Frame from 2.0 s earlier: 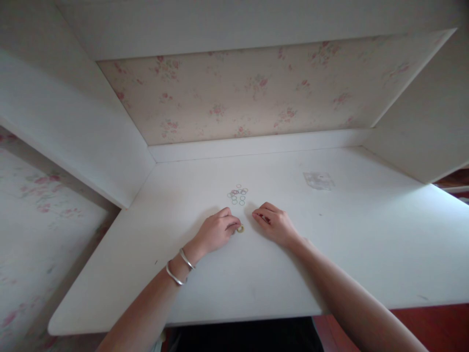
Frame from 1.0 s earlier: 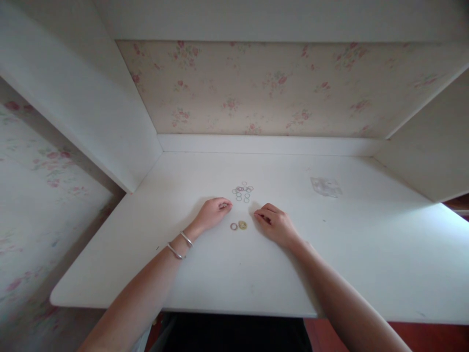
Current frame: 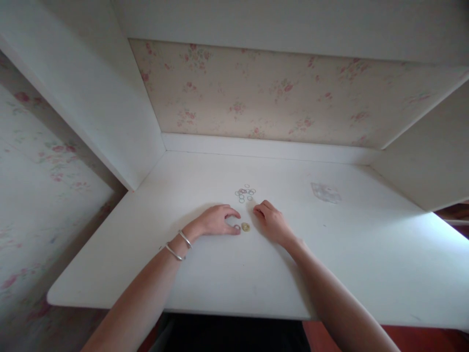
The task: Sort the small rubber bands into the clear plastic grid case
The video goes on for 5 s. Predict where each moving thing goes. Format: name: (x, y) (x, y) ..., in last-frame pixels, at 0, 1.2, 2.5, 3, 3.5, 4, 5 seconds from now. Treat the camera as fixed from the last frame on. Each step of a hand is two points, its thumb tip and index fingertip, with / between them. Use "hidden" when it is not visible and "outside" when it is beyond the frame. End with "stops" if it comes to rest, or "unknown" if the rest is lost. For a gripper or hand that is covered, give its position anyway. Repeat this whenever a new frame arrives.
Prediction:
green rubber band: (254, 210) (256, 227) hidden hidden hidden hidden hidden
green rubber band: (241, 200) (242, 200) (254, 225) hidden hidden hidden hidden
green rubber band: hidden hidden hidden (240, 193) (240, 192) (236, 190) (254, 227)
left hand: (240, 233)/(240, 219) (240, 205)/(242, 204) (259, 226)/(255, 229) (236, 200)/(236, 204) (228, 198)/(227, 200) stops
right hand: (257, 211)/(254, 214) (270, 218)/(263, 221) (271, 217)/(265, 218) (263, 214)/(258, 216) (240, 194)/(238, 195) (240, 191)/(237, 194) (261, 230)/(255, 230)

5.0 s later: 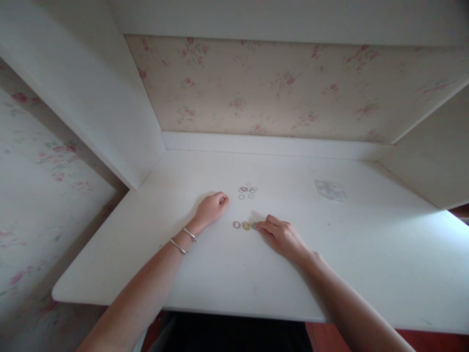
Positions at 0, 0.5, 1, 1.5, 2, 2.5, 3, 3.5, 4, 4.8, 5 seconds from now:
blue rubber band: (241, 197) (241, 197) (241, 197) (243, 198) (232, 209) (226, 227) (222, 226) hidden hidden hidden hidden
blue rubber band: (251, 196) (251, 196) (251, 196) (251, 196) (251, 196) (251, 196) (227, 225) (224, 227) (227, 226) (231, 224) hidden
left hand: (228, 199)/(228, 201) (230, 203)/(230, 203) (233, 204)/(234, 204) (244, 201)/(244, 204) (233, 209)/(233, 212) (225, 228)/(225, 231) (221, 214)/(222, 217) (220, 214)/(221, 217) (220, 214)/(222, 217) (234, 204)/(238, 204) (252, 195)/(251, 194)
right hand: (261, 229)/(255, 229) (265, 219)/(260, 222) (266, 215)/(261, 219) (268, 214)/(262, 218) (265, 213)/(261, 215) (252, 199)/(250, 202) (230, 226)/(228, 228) (227, 228)/(228, 231) (238, 225)/(235, 228) (270, 219)/(264, 221) (275, 216)/(269, 217)

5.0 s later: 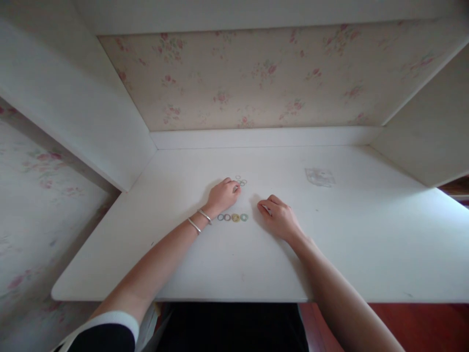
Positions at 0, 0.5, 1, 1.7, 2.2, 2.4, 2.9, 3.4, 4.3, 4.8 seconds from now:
blue rubber band: (240, 185) (240, 186) (219, 214) (219, 216) hidden hidden hidden hidden hidden hidden
blue rubber band: hidden hidden (239, 184) (239, 184) (238, 185) (240, 187) (229, 205) (217, 217) (218, 216) hidden
purple rubber band: hidden hidden hidden hidden hidden (233, 186) (233, 186) (233, 186) (236, 190) (224, 216)
left hand: (239, 188)/(239, 187) (241, 190)/(241, 191) (219, 212)/(219, 214) (218, 211)/(220, 213) (220, 215)/(220, 216) (219, 214)/(220, 215) (215, 205)/(217, 207) (214, 202)/(216, 204) (215, 206)/(218, 208) (222, 225)/(223, 214)
right hand: (261, 206)/(257, 208) (261, 208)/(256, 210) (256, 210)/(253, 213) (254, 208)/(251, 210) (242, 188)/(238, 185) (242, 188)/(241, 191) (231, 205)/(229, 207) (222, 218)/(220, 222) (240, 191)/(239, 195) (230, 215)/(227, 217)

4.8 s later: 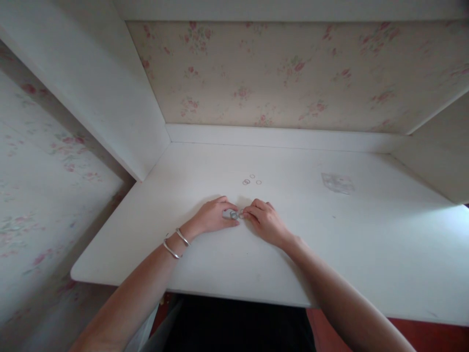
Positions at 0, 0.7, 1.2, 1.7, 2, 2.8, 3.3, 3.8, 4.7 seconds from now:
pink rubber band: (245, 182) (245, 182) (247, 180) (245, 182) (246, 186) (245, 215) (245, 214) hidden hidden
pink rubber band: (259, 182) (259, 182) (259, 182) (259, 182) (259, 182) (259, 182) (259, 182) (259, 183) (242, 213)
left hand: (238, 223)/(239, 212) (237, 215)/(237, 208) (249, 182)/(248, 182) (246, 184)/(245, 186) (247, 189)/(246, 190) (246, 220)/(245, 216) (245, 218)/(246, 218) (245, 217)/(245, 218) (230, 200)/(232, 203)
right hand: (248, 214)/(244, 215) (255, 205)/(251, 206) (268, 196)/(264, 197) (268, 197)/(264, 199) (267, 197)/(263, 198) (267, 197)/(264, 199) (267, 197)/(263, 199) (264, 191)/(259, 185) (248, 213)/(244, 216)

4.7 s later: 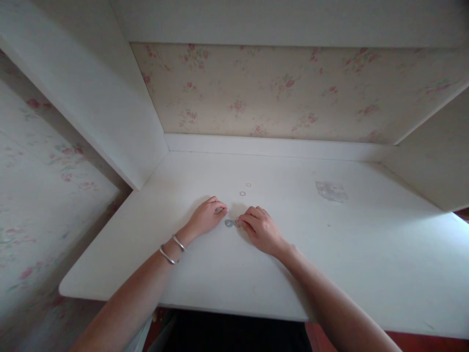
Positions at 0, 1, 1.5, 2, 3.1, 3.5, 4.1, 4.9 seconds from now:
pink rubber band: (248, 185) (248, 185) (248, 185) (250, 185) (238, 223) hidden hidden hidden
purple rubber band: (243, 194) (243, 194) (243, 194) (243, 194) (243, 194) (242, 195) (237, 219) (234, 222)
left hand: (226, 209)/(228, 212) (248, 185)/(248, 184) (246, 187)/(246, 189) (249, 187)/(249, 188) (238, 220)/(240, 224) (229, 211)/(230, 214) (231, 229)/(234, 222) (230, 226)/(231, 221)
right hand: (243, 222)/(239, 225) (263, 201)/(258, 202) (261, 203)/(256, 205) (260, 203)/(256, 204) (259, 203)/(255, 204) (246, 200)/(242, 197) (242, 216)/(239, 220) (239, 226)/(236, 227)

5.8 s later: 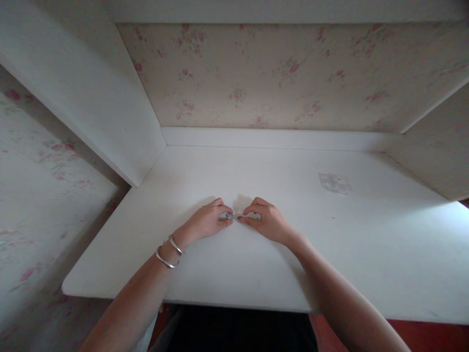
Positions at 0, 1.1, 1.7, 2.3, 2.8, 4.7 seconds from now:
clear plastic grid case: (335, 183) (335, 183) (269, 178) (241, 186) stops
clear plastic case lid: (335, 180) (335, 180) (269, 174) (241, 182) (242, 182) (265, 179)
left hand: (231, 221)/(234, 216) (233, 221)/(232, 219) (228, 208)/(227, 209) (239, 199)/(235, 179) (237, 196)/(238, 176) (243, 199)/(239, 177)
right hand: (244, 218)/(242, 217) (329, 185)/(347, 178) (268, 179)/(279, 172) (241, 191)/(253, 184) (237, 191)/(251, 186) (279, 178)/(277, 182)

